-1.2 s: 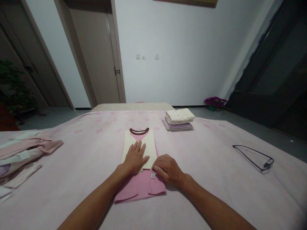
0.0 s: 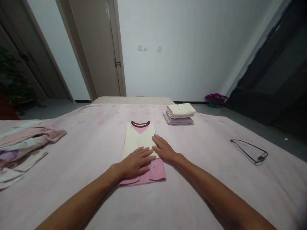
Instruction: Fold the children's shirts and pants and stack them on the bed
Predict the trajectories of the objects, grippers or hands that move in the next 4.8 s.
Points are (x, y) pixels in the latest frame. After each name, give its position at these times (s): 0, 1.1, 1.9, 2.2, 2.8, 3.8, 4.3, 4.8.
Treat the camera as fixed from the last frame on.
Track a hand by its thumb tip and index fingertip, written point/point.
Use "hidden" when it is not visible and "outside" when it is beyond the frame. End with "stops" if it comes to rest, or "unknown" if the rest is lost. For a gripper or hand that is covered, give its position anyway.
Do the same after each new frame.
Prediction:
left hand: (149, 171)/(157, 159) (152, 180)/(149, 182) (143, 160)/(143, 146) (138, 155)/(141, 150) (138, 157)/(140, 159) (141, 159)/(145, 152) (138, 156)/(143, 150) (125, 145)/(128, 141)
right hand: (154, 147)/(152, 138) (155, 173)/(148, 166) (154, 162)/(148, 153) (156, 159)/(150, 154) (157, 157)/(152, 156) (156, 158)/(151, 153) (159, 152)/(155, 151) (161, 149)/(156, 149)

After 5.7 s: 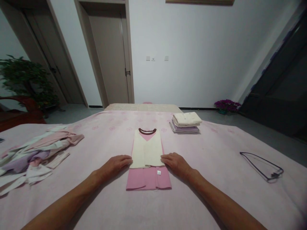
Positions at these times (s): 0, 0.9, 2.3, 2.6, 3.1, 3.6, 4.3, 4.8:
pink shirt with cream sleeves and brown collar: (148, 156) (148, 156) (148, 145) stops
left hand: (128, 165)/(133, 164) (135, 167)/(138, 166) (137, 143)/(136, 144) (132, 142)/(131, 139) (134, 141)/(132, 139) (135, 138)/(134, 141) (134, 140)/(133, 137) (129, 159)/(136, 147)
right hand: (165, 163)/(161, 162) (165, 171)/(157, 164) (160, 142)/(159, 139) (163, 139)/(163, 135) (163, 140)/(163, 137) (160, 140)/(160, 140) (161, 139)/(161, 137) (168, 157)/(160, 146)

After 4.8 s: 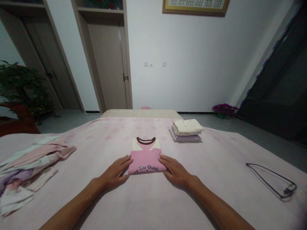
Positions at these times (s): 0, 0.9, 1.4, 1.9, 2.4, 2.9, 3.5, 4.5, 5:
pink shirt with cream sleeves and brown collar: (146, 157) (146, 170) (146, 166) (148, 158) (148, 159) (148, 158) (148, 159) (150, 164) (149, 164)
left hand: (126, 176)/(133, 161) (128, 186)/(136, 173) (128, 168)/(131, 170) (132, 153)/(133, 154) (133, 156)/(132, 149) (144, 159)/(142, 151) (134, 155)/(129, 159) (130, 166)/(136, 165) (141, 172)/(143, 165)
right hand: (169, 172)/(160, 159) (167, 180)/(159, 169) (165, 166)/(162, 170) (161, 156)/(159, 156) (164, 156)/(164, 149) (152, 159)/(153, 150) (161, 156)/(163, 155) (170, 161)/(167, 161) (162, 166)/(156, 161)

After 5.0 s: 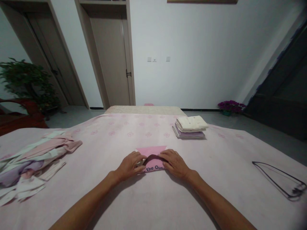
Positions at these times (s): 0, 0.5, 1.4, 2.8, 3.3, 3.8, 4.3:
pink shirt with cream sleeves and brown collar: (152, 159) (153, 159) (160, 164) hidden (193, 120) stops
left hand: (144, 166)/(146, 160) (145, 172)/(151, 163) (164, 185)/(167, 184) (146, 166)/(149, 166) (146, 166)/(149, 166) (144, 166)/(149, 166) (137, 162)/(143, 157)
right hand: (166, 162)/(159, 157) (163, 169)/(157, 160) (163, 161)/(164, 164) unknown

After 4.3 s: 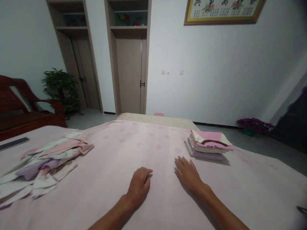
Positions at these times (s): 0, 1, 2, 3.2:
white shirt with pink sleeves: (65, 148) (60, 146) (117, 164) (139, 179)
left hand: (145, 178)/(151, 173) (89, 136)/(89, 136) (141, 169)/(142, 162) (162, 185)/(163, 190)
right hand: (178, 168)/(176, 160) (179, 171)/(178, 163) (181, 171)/(179, 165) (168, 177)/(164, 172)

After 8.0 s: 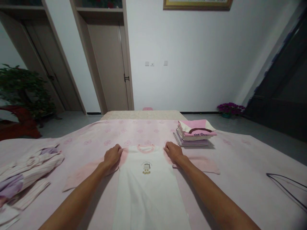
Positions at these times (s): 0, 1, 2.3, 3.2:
left hand: (122, 149)/(120, 151) outside/(121, 220) (172, 183)/(170, 166) (178, 184)/(179, 172)
right hand: (166, 148)/(167, 148) (177, 184)/(175, 174) (208, 157)/(210, 155) unknown

